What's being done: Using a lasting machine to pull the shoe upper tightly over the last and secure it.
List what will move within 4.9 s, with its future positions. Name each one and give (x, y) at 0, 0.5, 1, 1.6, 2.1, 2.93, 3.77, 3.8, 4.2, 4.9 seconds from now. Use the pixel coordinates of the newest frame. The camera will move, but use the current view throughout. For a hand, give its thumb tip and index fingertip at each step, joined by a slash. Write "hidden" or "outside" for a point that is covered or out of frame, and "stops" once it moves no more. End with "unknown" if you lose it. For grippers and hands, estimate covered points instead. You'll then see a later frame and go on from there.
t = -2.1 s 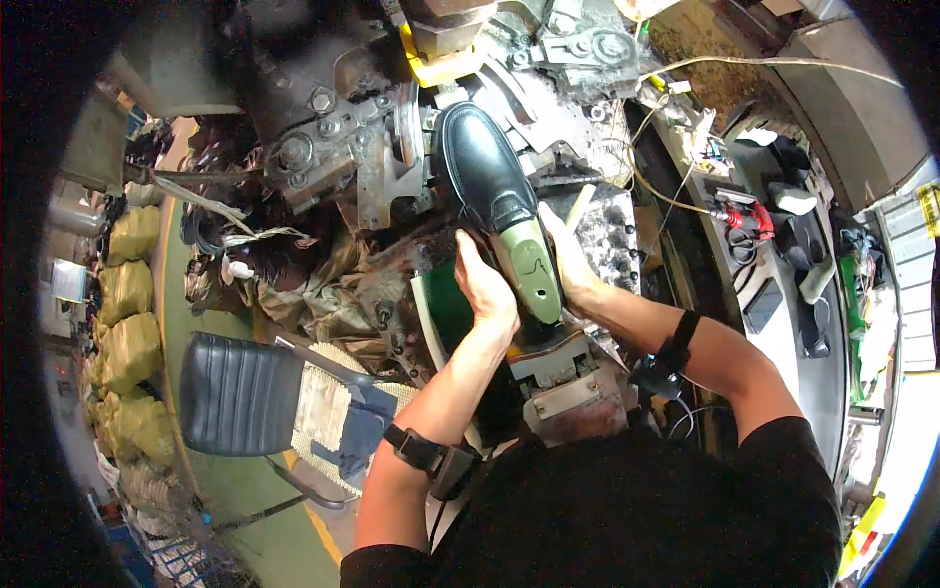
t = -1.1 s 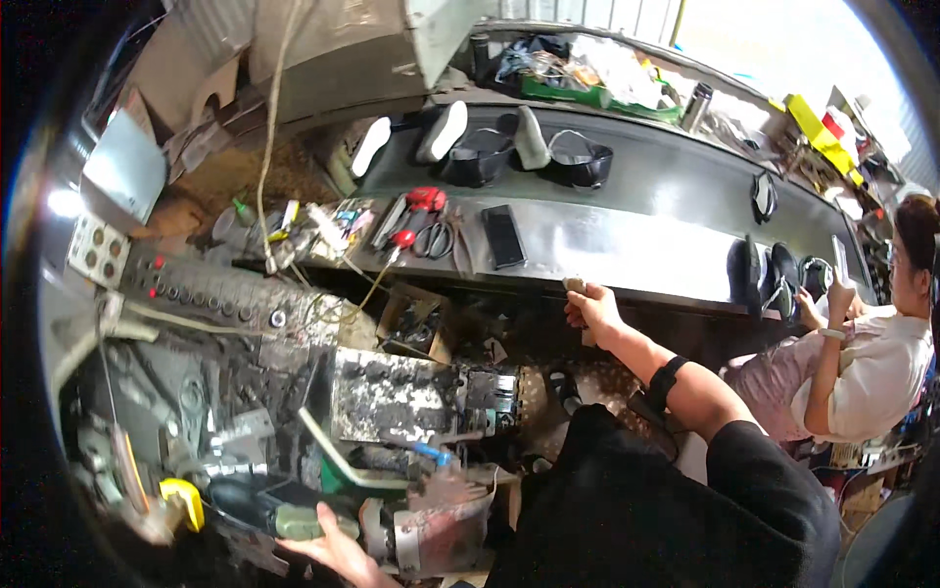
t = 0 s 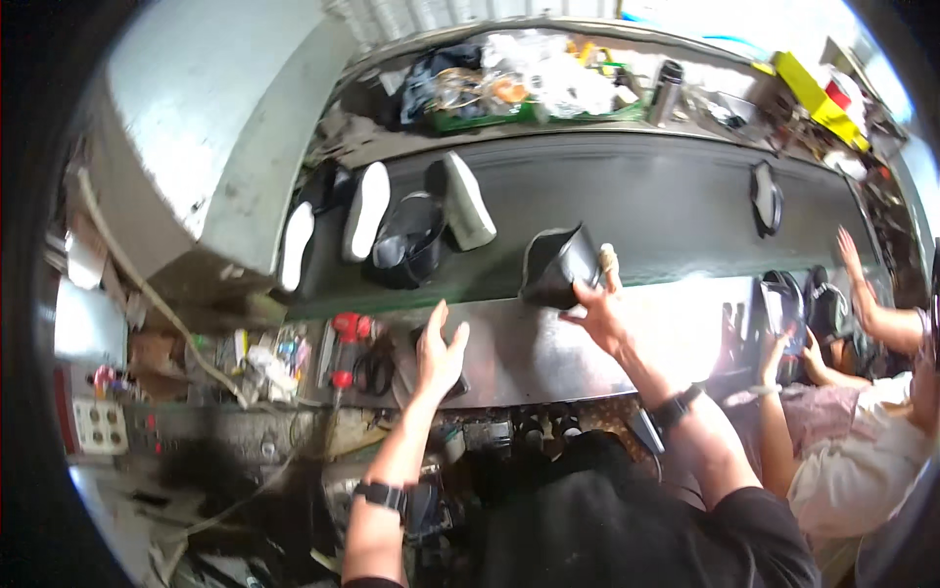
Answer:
black leather shoe upper: (558, 268) (607, 341) (618, 302) (633, 312) (553, 356) (561, 372) (446, 467) (438, 478) (367, 572) outside
green shoe last: (467, 201) (469, 193) (509, 289) (561, 355) (578, 404) (589, 414) (512, 523) (506, 535) outside outside
left hand: (464, 327)/(441, 303) (498, 231)/(453, 220) (483, 344)/(496, 314) (576, 377)/(579, 375) (528, 308)/(529, 310) (557, 332)/(518, 321) (381, 449)/(375, 455) (365, 472)/(362, 475) outside outside
right hand: (578, 285)/(607, 253) (608, 401)/(641, 353) (627, 358)/(659, 297) (647, 355)/(675, 307) (591, 442)/(579, 429) (588, 437)/(606, 391) (464, 459)/(453, 422) (454, 474)/(441, 437) (372, 576)/(353, 558) outside

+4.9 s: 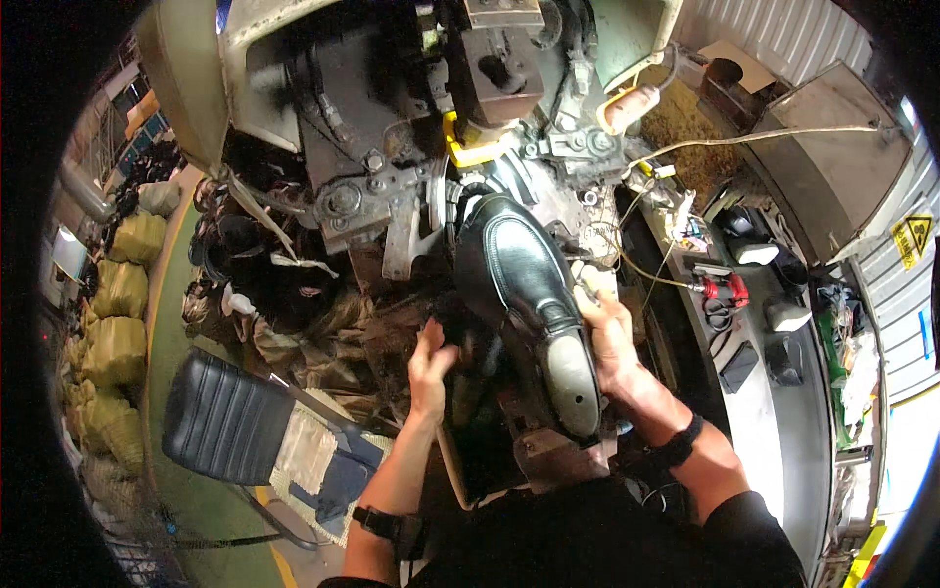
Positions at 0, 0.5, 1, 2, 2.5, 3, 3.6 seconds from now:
black leather shoe upper: (517, 272) (496, 245) (492, 245) (490, 257) (489, 259) (491, 255) (496, 253)
green shoe last: (568, 376) (525, 333) (524, 331) (518, 346) stops
left hand: (452, 342)/(435, 317) (459, 272)/(478, 265) (456, 271)/(477, 265) (457, 276)/(469, 282) (456, 279)/(471, 287) (453, 275)/(466, 276) (415, 335)/(420, 328)
right hand: (578, 291)/(574, 277) (538, 265)/(541, 253) (538, 266)/(534, 255) (534, 268)/(527, 254) (532, 264)/(526, 256) (532, 264)/(519, 259) (547, 267)/(534, 262)

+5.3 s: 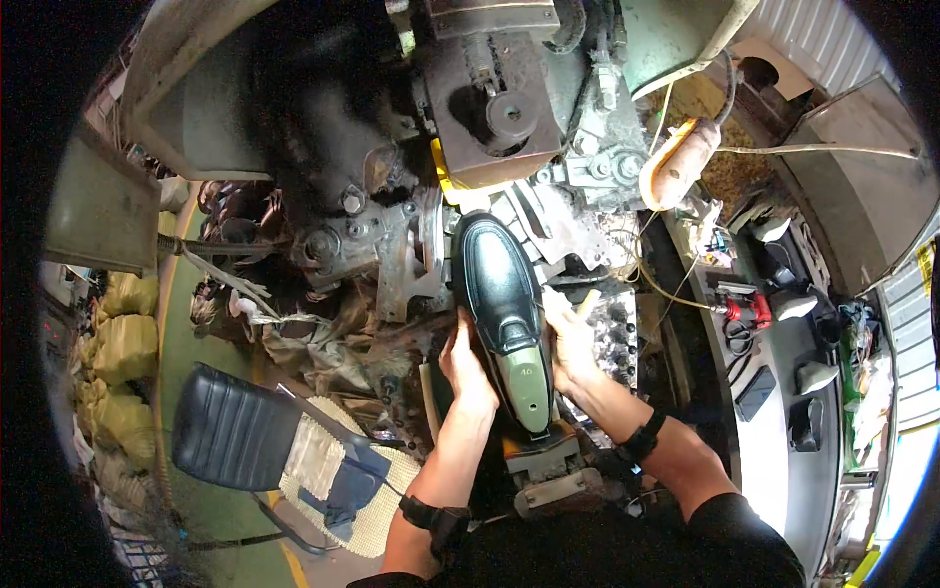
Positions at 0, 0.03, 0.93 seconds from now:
left hand: (460, 309)/(478, 307) (460, 309)/(479, 307) (517, 434)/(513, 405)
right hand: (545, 301)/(544, 287) (546, 302)/(543, 288) (552, 315)/(518, 334)

